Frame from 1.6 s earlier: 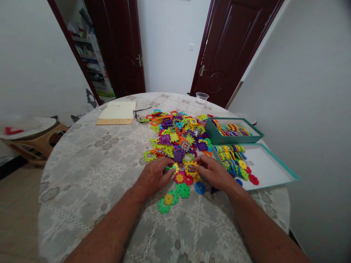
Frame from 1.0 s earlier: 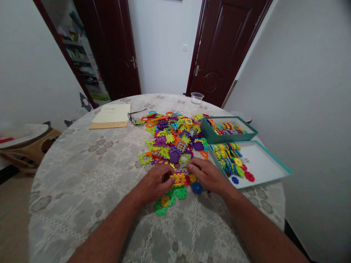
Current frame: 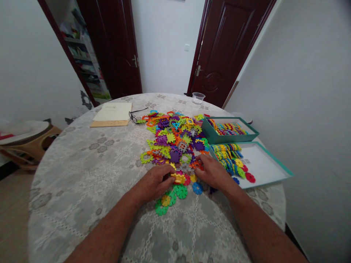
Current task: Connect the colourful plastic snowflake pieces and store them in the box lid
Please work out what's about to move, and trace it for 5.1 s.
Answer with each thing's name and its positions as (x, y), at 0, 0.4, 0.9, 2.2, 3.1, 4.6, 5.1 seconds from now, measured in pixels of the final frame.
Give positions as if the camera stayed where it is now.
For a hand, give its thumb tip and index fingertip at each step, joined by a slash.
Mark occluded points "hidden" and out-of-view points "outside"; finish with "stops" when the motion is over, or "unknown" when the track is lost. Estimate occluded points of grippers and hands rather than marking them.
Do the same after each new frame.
bunch of purple and orange snowflake pieces: (197, 164) (196, 160) (197, 160) hidden hidden (191, 159) (183, 172)
right hand: (198, 168)/(196, 160) (198, 163)/(196, 155) (199, 163)/(200, 164) (185, 161)/(189, 156) (189, 179)/(181, 180) (194, 164)/(193, 162) (187, 178)/(182, 170)

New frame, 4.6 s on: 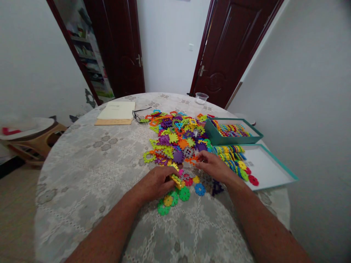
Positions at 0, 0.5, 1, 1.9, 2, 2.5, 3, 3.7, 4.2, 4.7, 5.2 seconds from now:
stack of yellow square snowflake pieces: (177, 181) (176, 181) (177, 181) (176, 174) stops
bunch of purple and orange snowflake pieces: (194, 159) (186, 173) (186, 172) hidden hidden hidden hidden (186, 164) (188, 155) (186, 156) (181, 163)
left hand: (173, 182)/(179, 181) (175, 183)/(182, 179) (177, 180)/(182, 177) (173, 177)/(174, 176) stops
right hand: (197, 165)/(196, 163) (190, 179)/(185, 170) (189, 179)/(190, 177) unknown

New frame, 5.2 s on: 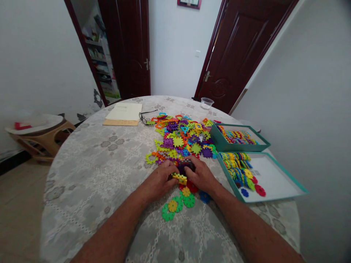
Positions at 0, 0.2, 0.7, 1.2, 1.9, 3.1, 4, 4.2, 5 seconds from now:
stack of yellow square snowflake pieces: (180, 178) (179, 176) (179, 172) (180, 173) (181, 175) (180, 173) (181, 176) (182, 184) (182, 201)
bunch of purple and orange snowflake pieces: (186, 167) (194, 160) (196, 160) (189, 168) (198, 150) hidden (204, 157) (199, 162) (180, 158)
right hand: (187, 168)/(183, 162) (193, 163)/(190, 158) (196, 162)/(194, 160) (190, 171)/(184, 163) (199, 151)/(197, 147) (218, 115)/(220, 109) (205, 160)/(205, 158) (198, 164)/(198, 164) (179, 158)/(180, 158)

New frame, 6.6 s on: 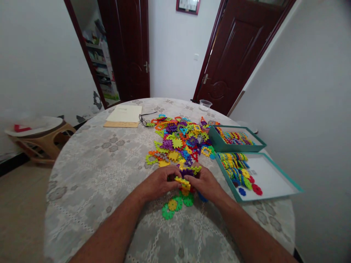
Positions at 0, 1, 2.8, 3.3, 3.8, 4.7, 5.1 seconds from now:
stack of yellow square snowflake pieces: hidden (182, 184) (180, 180) (181, 180) (180, 181) (181, 176) (184, 180)
bunch of purple and orange snowflake pieces: (190, 172) (190, 179) (202, 122) (206, 121) (210, 121) (214, 134) (196, 173)
right hand: (186, 176)/(186, 174) (191, 185)/(186, 184) (202, 124)/(203, 122) unknown

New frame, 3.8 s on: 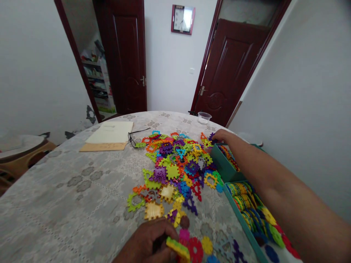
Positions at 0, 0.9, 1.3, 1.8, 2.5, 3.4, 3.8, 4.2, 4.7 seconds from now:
stack of yellow square snowflake pieces: (178, 248) (179, 239) (184, 245) (182, 245) (184, 246) (184, 245) (197, 240) (196, 254) (198, 251)
bunch of purple and orange snowflake pieces: (213, 137) (223, 163) (202, 234) (197, 241) (189, 233) (188, 239) (198, 229) (194, 239) (194, 239)
left hand: (178, 249)/(177, 253) (174, 245)/(177, 240) (182, 253)/(181, 244) (177, 248)/(184, 233) (178, 246)/(185, 225) (178, 252)/(188, 225) (184, 246)/(185, 214) (184, 248)/(189, 221) (189, 262)/(192, 226)
right hand: (212, 140)/(214, 141) (217, 168)/(213, 157) (199, 237)/(191, 222) (200, 246)/(190, 232) (195, 242)/(187, 226) outside/(181, 228) (204, 245)/(201, 236) (195, 258)/(191, 243) (195, 253)/(190, 237)

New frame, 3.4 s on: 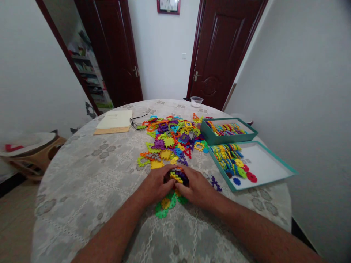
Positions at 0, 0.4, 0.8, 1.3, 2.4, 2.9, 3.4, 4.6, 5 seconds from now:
stack of yellow square snowflake pieces: (176, 177) (185, 173) (184, 180) (185, 179) (198, 155) (218, 123) (218, 123) (215, 126) (215, 126)
bunch of purple and orange snowflake pieces: (179, 174) (185, 168) (183, 173) (182, 174) (200, 147) (215, 121) (214, 123) stops
left hand: (173, 181)/(180, 168) (176, 175)/(177, 162) (176, 178)/(180, 166) (179, 182)/(182, 168) (174, 171)/(174, 161) (169, 166)/(170, 163) (168, 168)/(171, 166) stops
right hand: (179, 185)/(173, 167) (189, 176)/(187, 171) (183, 181)/(180, 175) (183, 180)/(181, 174) (199, 162)/(195, 151) (219, 124)/(220, 121) (219, 125)/(222, 124) (211, 122)/(214, 124) unknown

